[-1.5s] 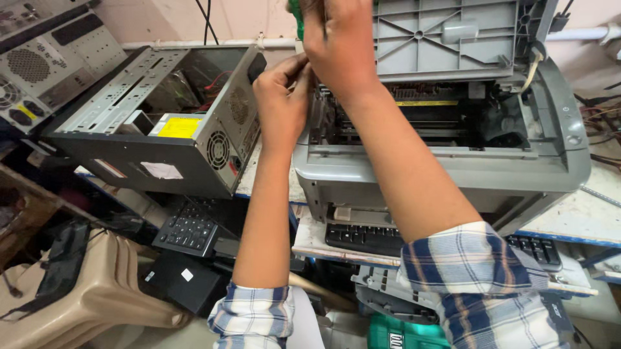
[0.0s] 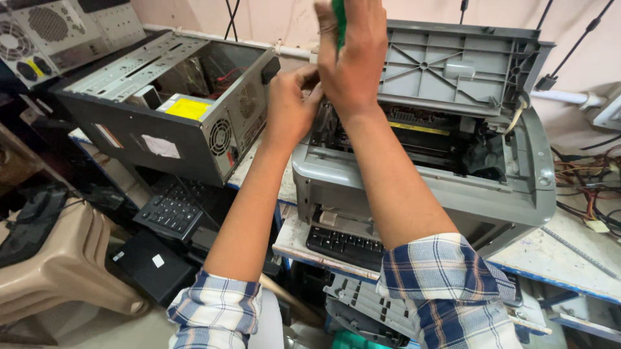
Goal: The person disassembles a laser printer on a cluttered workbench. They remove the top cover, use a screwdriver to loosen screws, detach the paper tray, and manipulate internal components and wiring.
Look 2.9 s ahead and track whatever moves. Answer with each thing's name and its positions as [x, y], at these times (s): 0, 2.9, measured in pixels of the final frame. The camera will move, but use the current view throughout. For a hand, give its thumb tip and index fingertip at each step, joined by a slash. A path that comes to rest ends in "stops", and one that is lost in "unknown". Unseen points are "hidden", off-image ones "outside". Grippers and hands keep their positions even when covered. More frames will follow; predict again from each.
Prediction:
green-handled screwdriver: [338, 27] [335, 58]
left hand: [325, 82]/[326, 69] [332, 115]/[329, 82]
right hand: [318, 6]/outside [349, 16]/[354, 31]

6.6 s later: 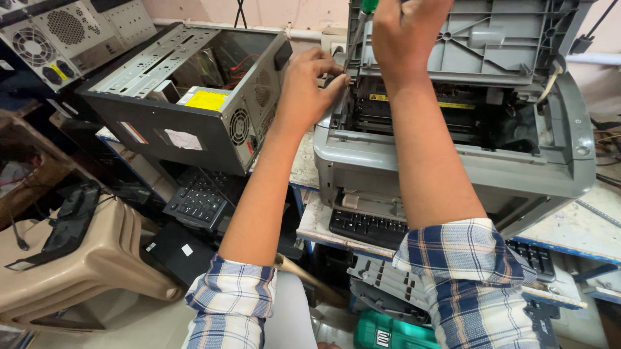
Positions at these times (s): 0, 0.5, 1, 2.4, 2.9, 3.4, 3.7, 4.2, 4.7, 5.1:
green-handled screwdriver: [361, 23] [335, 147] outside [611, 81] outside [617, 202] [591, 203] [585, 211] stops
left hand: [347, 79]/[340, 71] [344, 73]/[340, 69] [317, 84]/[308, 79] [296, 103]/[298, 102] [569, 93]/[620, 41] [566, 89]/[583, 56] [574, 88]/[592, 55] [567, 87]/[572, 65] [564, 87]/[567, 70] [573, 87]/[567, 64]
right hand: outside [308, 167]/[279, 144] outside/[228, 321] [573, 76]/[583, 65] outside [578, 195]/[608, 194] [563, 197]/[576, 178] [581, 67]/[580, 62] [573, 76]/[571, 73] [571, 77]/[573, 77]

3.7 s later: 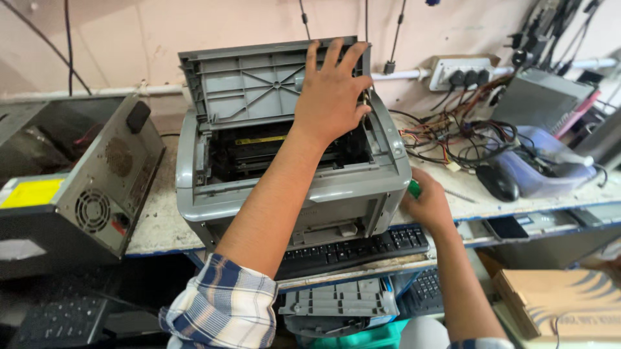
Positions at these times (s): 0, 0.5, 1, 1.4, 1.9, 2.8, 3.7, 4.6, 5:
left hand: [367, 113]/[367, 89] [363, 113]/[358, 98] [362, 114]/[357, 101] [367, 112]/[356, 97] [370, 114]/[360, 109] [366, 125]/[362, 118] stops
right hand: [404, 187]/[405, 171] [370, 95]/[369, 91] [368, 102]/[367, 100] [367, 103]/[369, 103] [372, 106]/[371, 108] [371, 118]/[372, 116] [373, 120]/[376, 116] [376, 122]/[376, 117] [376, 120]/[375, 111]

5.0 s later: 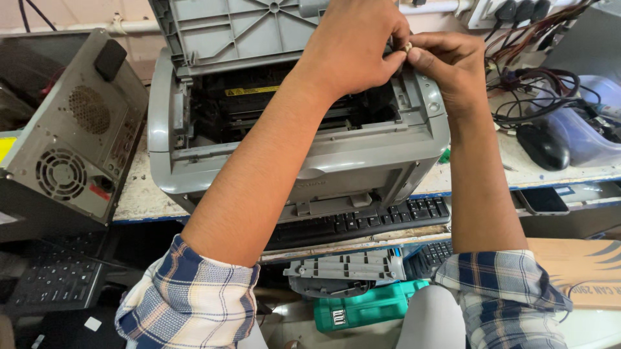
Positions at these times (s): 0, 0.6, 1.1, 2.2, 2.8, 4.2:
gray printer top cover with lid: [267, 27] [267, 27] [267, 27] [267, 27] [277, 17] [277, 62]
left hand: [401, 56]/[394, 49] [404, 57]/[396, 50] [406, 55]/[395, 51] outside [168, 36]/[181, 38] [148, 82]/[167, 48]
right hand: [410, 55]/[409, 42] [418, 51]/[417, 46] [417, 53]/[414, 47] [410, 72]/[421, 37] [395, 26]/[387, 25] [403, 39]/[398, 10]

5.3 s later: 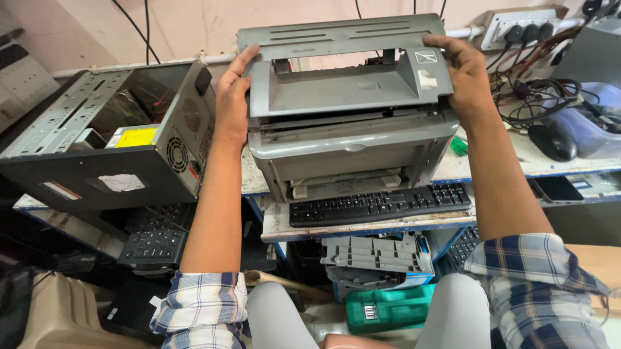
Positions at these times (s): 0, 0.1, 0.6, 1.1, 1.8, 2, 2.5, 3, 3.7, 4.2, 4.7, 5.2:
gray printer top cover with lid: [344, 73] [346, 71] [348, 73] [345, 73] [342, 68] [344, 59] [354, 132] [357, 323] [374, 248] [373, 250] [376, 253] [376, 254]
left hand: [247, 83]/[258, 51] [247, 82]/[257, 50] [247, 82]/[255, 51] [263, 72]/[255, 38] [255, 64]/[248, 31] [252, 62]/[241, 23] [237, 158]/[220, 116] outside/[271, 321] [331, 247]/[314, 229] [333, 254]/[302, 238] [332, 261]/[324, 255] [328, 253]/[319, 248]
right hand: [428, 62]/[424, 42] [429, 61]/[425, 41] [431, 60]/[426, 40] [440, 60]/[434, 44] [444, 47]/[440, 31] [450, 33]/[455, 2] [469, 144]/[527, 82] [439, 344]/[470, 292] [415, 258]/[441, 233] [407, 259]/[443, 243] [405, 278]/[444, 248] [419, 258]/[453, 266]

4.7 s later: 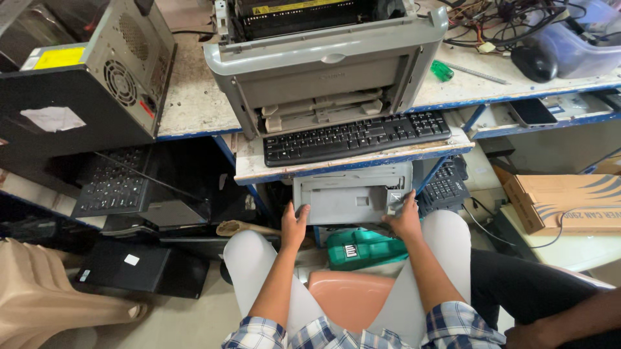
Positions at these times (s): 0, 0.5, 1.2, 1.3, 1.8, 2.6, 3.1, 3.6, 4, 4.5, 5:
gray printer top cover with lid: [351, 194] [352, 196] [336, 198] [334, 198] [335, 200] [340, 210] [335, 216] [339, 208] [347, 201] stops
left hand: [309, 204]/[300, 200] [304, 197]/[294, 194] [288, 202]/[283, 205] [287, 201]/[281, 203] [288, 203]/[280, 206] [294, 199]/[275, 198] [295, 206]/[273, 205] [295, 207]/[287, 203] [304, 196]/[291, 197] [296, 199]/[283, 200] [320, 212]/[309, 197]
right hand: [379, 217]/[417, 186] [393, 196]/[425, 203] [395, 192]/[400, 197] [389, 190]/[393, 186] [405, 189]/[408, 203] [397, 178]/[396, 177] [388, 185]/[404, 188] [404, 184]/[405, 189] [410, 180]/[406, 193] [416, 184]/[420, 188] [402, 165]/[419, 162]

